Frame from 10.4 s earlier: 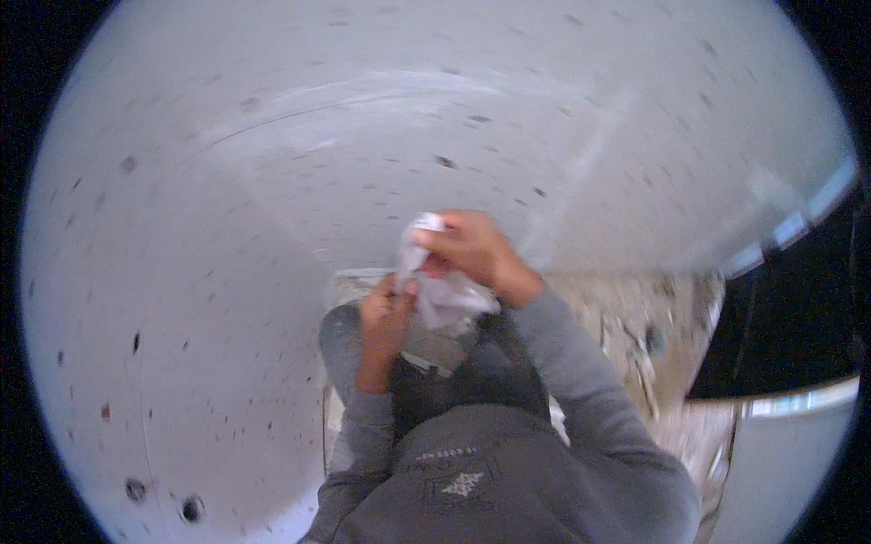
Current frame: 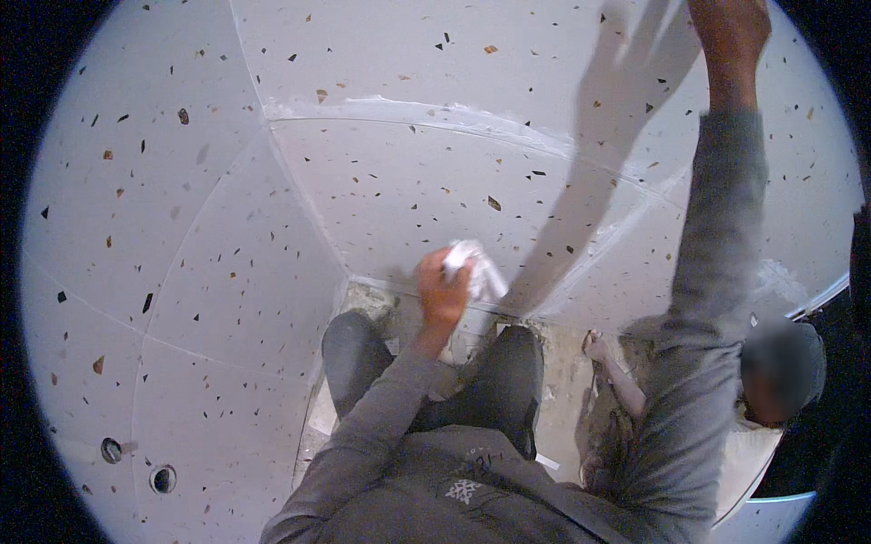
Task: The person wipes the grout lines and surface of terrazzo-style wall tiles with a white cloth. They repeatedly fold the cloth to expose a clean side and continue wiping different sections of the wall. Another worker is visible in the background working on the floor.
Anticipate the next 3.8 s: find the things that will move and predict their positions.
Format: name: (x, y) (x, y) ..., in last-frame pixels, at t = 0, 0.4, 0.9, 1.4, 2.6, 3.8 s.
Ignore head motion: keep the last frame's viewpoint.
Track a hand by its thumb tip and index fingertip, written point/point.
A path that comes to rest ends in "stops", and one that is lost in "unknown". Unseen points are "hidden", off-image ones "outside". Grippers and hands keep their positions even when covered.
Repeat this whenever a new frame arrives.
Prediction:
white cloth: (474, 269) (408, 306) (444, 291) (454, 278) (467, 279) (488, 294)
left hand: (466, 265)/(454, 254) (411, 303)/(398, 303) (420, 297)/(419, 299) (389, 257)/(385, 259) (423, 287)/(417, 281) (464, 304)/(452, 281)

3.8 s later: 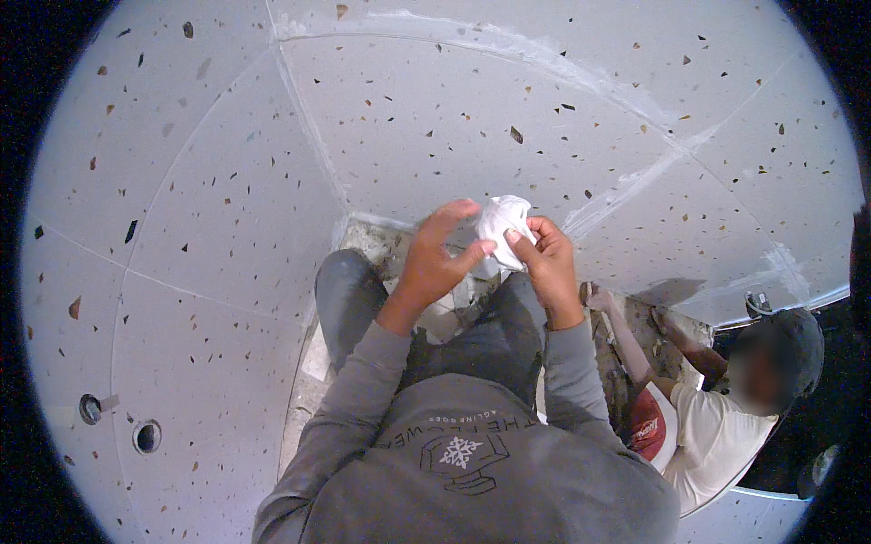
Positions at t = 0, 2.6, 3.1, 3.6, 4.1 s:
white cloth: (504, 227) (569, 115) (578, 119) (536, 100) (582, 124)
right hand: (509, 233)/(513, 226) (560, 127)/(579, 101) (574, 130)/(594, 109) (527, 116)/(541, 84) (574, 136)/(594, 110)

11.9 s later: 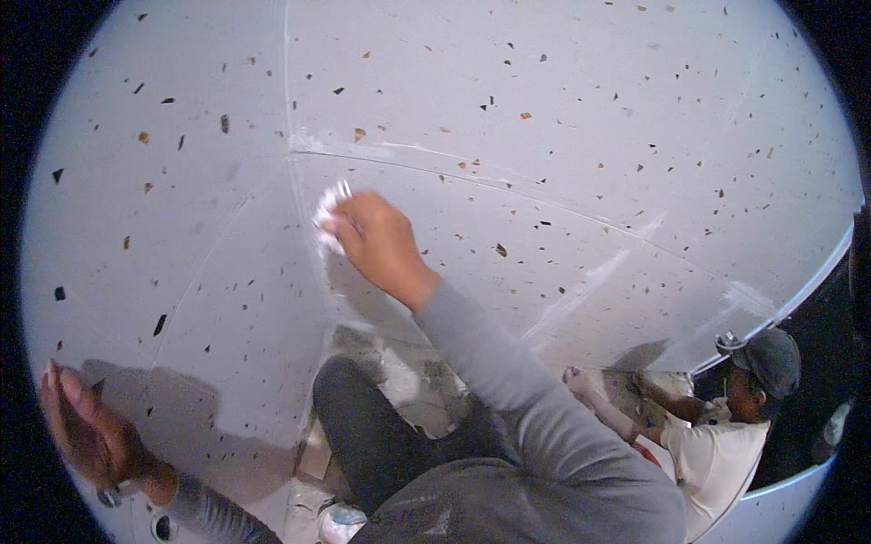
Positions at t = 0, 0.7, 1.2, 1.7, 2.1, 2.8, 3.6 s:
white cloth: (331, 216) (436, 332) (452, 309) (451, 318) (415, 307) (461, 300) (464, 294)
left hand: (65, 383)/(48, 370) (374, 356)/(363, 348) (421, 334)/(416, 334) (387, 297)/(387, 302) (390, 246)/(388, 249) (433, 233)/(418, 235) (410, 242)/(401, 240)
right hand: (333, 225)/(338, 220) (453, 277)/(449, 277) (487, 265)/(480, 258) (520, 260)/(517, 254) (482, 323)/(481, 307) (498, 269)/(489, 276) (546, 224)/(532, 229)

